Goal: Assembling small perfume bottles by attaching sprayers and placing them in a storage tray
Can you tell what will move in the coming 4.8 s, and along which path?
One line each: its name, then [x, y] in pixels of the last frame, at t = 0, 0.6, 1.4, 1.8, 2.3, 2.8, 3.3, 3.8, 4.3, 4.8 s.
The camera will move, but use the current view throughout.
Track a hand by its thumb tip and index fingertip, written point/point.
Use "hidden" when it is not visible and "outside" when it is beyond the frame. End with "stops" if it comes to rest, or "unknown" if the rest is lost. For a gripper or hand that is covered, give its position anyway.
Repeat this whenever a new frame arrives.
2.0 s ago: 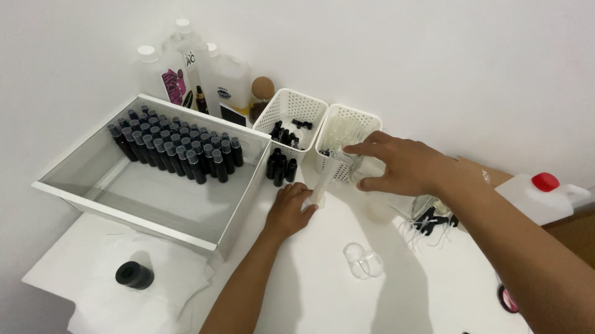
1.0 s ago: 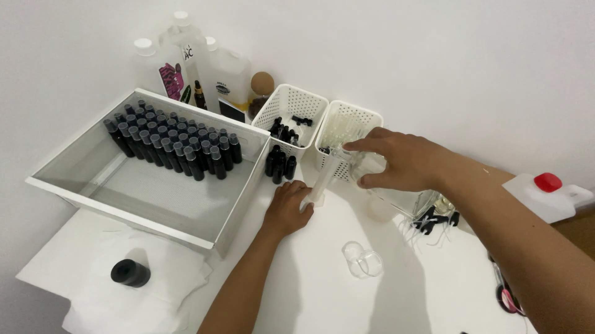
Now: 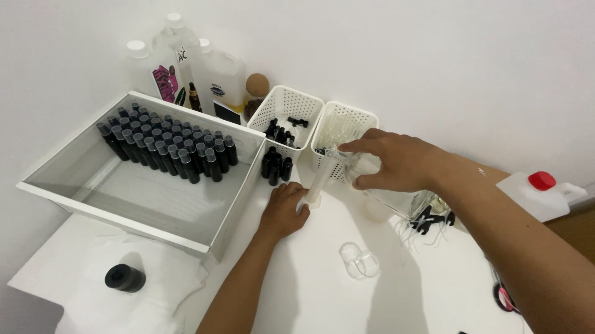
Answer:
clear glass bottle: [369, 173] [369, 172] [368, 170] [368, 169] [368, 169] [369, 169] [369, 174] [354, 197] [353, 191] [352, 191]
right hand: [356, 182]/[346, 149] [356, 183]/[345, 151] [357, 181]/[343, 148] [356, 181]/[344, 148] [356, 182]/[344, 149] [356, 181]/[344, 148] [357, 184]/[347, 149] [347, 210]/[360, 170] [347, 200]/[374, 167] [408, 190]/[436, 189]

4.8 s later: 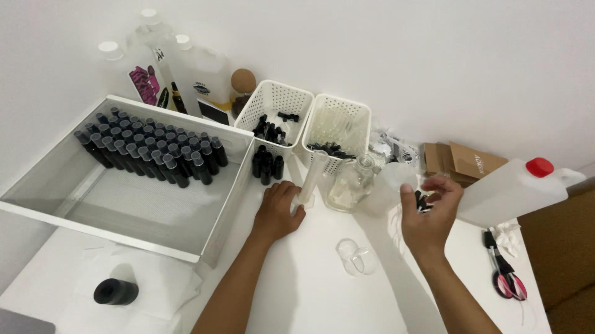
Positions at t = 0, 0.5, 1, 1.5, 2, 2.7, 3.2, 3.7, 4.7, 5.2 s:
translucent plastic squeeze bottle: [388, 189] [409, 187] [378, 200] [376, 201] [380, 201] [381, 202] [380, 202] [379, 201] [395, 196] [387, 192]
left hand: [300, 207]/[300, 194] [300, 208]/[301, 194] [301, 207]/[302, 194] [301, 207]/[302, 194] [301, 207]/[302, 193] [300, 208]/[302, 194] [301, 208]/[302, 193] [301, 208]/[302, 193] [291, 196]/[298, 184] [277, 196]/[280, 189]
right hand: [404, 184]/[433, 182] [392, 196]/[424, 179] [365, 219]/[390, 184] [365, 217]/[392, 186] [371, 218]/[399, 187] [371, 219]/[398, 188] [371, 218]/[399, 188] [369, 218]/[397, 187] [386, 206]/[415, 184] [400, 246]/[405, 216]

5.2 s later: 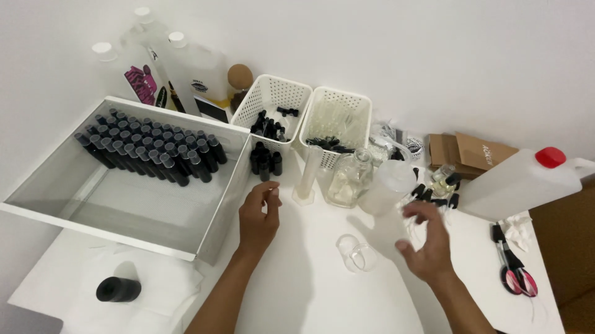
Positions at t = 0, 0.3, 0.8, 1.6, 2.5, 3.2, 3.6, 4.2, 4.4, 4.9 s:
plastic graduated cylinder: [309, 173] [309, 173] [309, 168] [406, 115] [379, 108] [367, 106] stops
small clear glass beaker: [355, 252] [341, 240] [256, 175] [306, 109] [316, 118] [313, 123] [314, 125] [315, 128] stops
left hand: [274, 193]/[278, 186] [325, 271]/[319, 218] [280, 182]/[257, 154] [317, 126]/[306, 100] [325, 133]/[314, 102] [321, 137]/[311, 107] [322, 140]/[311, 110] [324, 143]/[314, 112] stops
right hand: [400, 242]/[406, 211] [343, 265]/[346, 231] [306, 170]/[329, 141] [395, 73]/[402, 59] [363, 94]/[361, 81] [350, 95]/[348, 86] [351, 99]/[347, 92] [349, 105]/[344, 98] stops

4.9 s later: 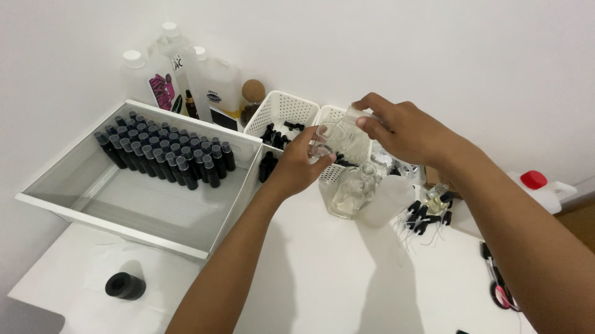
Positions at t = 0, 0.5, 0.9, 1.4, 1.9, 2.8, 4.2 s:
plastic graduated cylinder: [376, 124] [376, 122] [376, 120] [376, 119] [376, 119] [357, 136] [327, 173]
small clear glass beaker: [325, 143] [325, 145] [324, 148] [325, 149] [325, 150] [324, 150] [295, 146]
left hand: [333, 157]/[325, 129] [332, 161]/[325, 132] [331, 163]/[324, 135] [332, 164]/[326, 136] [333, 166]/[327, 137] [331, 168]/[328, 136] [307, 164]/[298, 135]
right hand: [363, 121]/[358, 114] [364, 119]/[359, 113] [363, 119]/[359, 113] [365, 118]/[359, 112] [365, 117]/[359, 111] [359, 142]/[346, 128] [343, 156]/[352, 136]

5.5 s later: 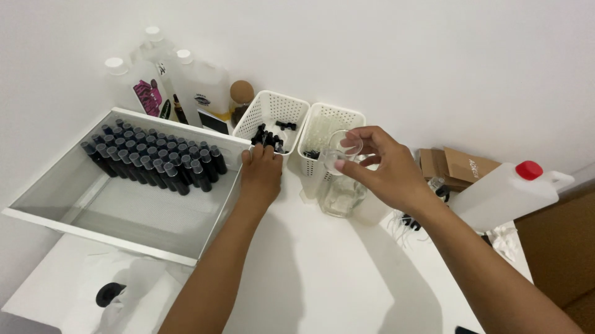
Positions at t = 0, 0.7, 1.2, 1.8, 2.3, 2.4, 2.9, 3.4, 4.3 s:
small clear glass beaker: [342, 151] [351, 148] [376, 130] [370, 90] [365, 89] [363, 90] [356, 90] [346, 92] [341, 96]
small black perfume bottle: hidden [300, 155] [305, 133] [330, 120] [339, 119] [339, 119] [335, 120] [327, 124] [323, 129]
left hand: [272, 176]/[276, 165] [298, 144]/[300, 136] [307, 122]/[313, 112] [335, 112]/[335, 103] [345, 114]/[345, 102] [342, 115]/[344, 102] [335, 118]/[337, 105] [327, 121]/[330, 109] [323, 126]/[326, 112]
right hand: [339, 167]/[350, 139] [350, 164]/[357, 134] [367, 143]/[380, 113] [370, 104]/[376, 70] [367, 102]/[365, 69] [367, 103]/[364, 68] [363, 102]/[355, 70] [352, 105]/[342, 73] [350, 109]/[336, 79]

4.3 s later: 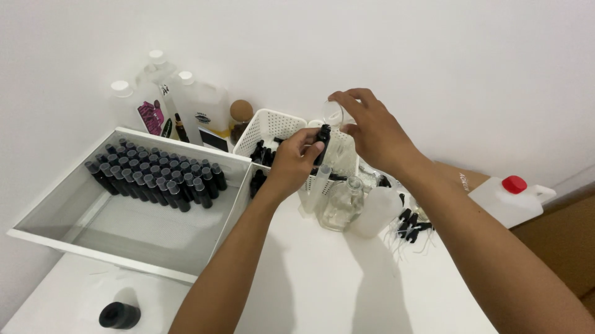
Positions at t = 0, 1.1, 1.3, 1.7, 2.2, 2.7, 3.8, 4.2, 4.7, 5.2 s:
small clear glass beaker: [336, 114] [333, 115] [333, 117] [330, 119] [337, 114] [380, 260] [376, 283] stops
small black perfume bottle: [320, 146] [318, 146] [318, 148] [315, 150] [314, 151] [300, 146] [292, 160] [298, 161] [300, 157] [307, 161]
black sprayer with dip tube: hidden hidden hidden hidden hidden hidden hidden [438, 236] [463, 203] [393, 168]
left hand: [320, 143]/[323, 130] [318, 143]/[321, 131] [317, 145]/[320, 133] [314, 146]/[317, 133] [312, 147]/[315, 135] [301, 147]/[301, 131] [293, 161]/[291, 146] [298, 163]/[299, 148] [302, 159]/[303, 144] [310, 162]/[307, 146]
right hand: [345, 128]/[331, 100] [346, 128]/[330, 101] [348, 130]/[329, 103] [344, 132]/[326, 105] [346, 128]/[312, 111] [368, 272]/[379, 251] [439, 236]/[438, 239] [433, 242]/[446, 229] [451, 206]/[461, 195] [390, 176]/[398, 165]

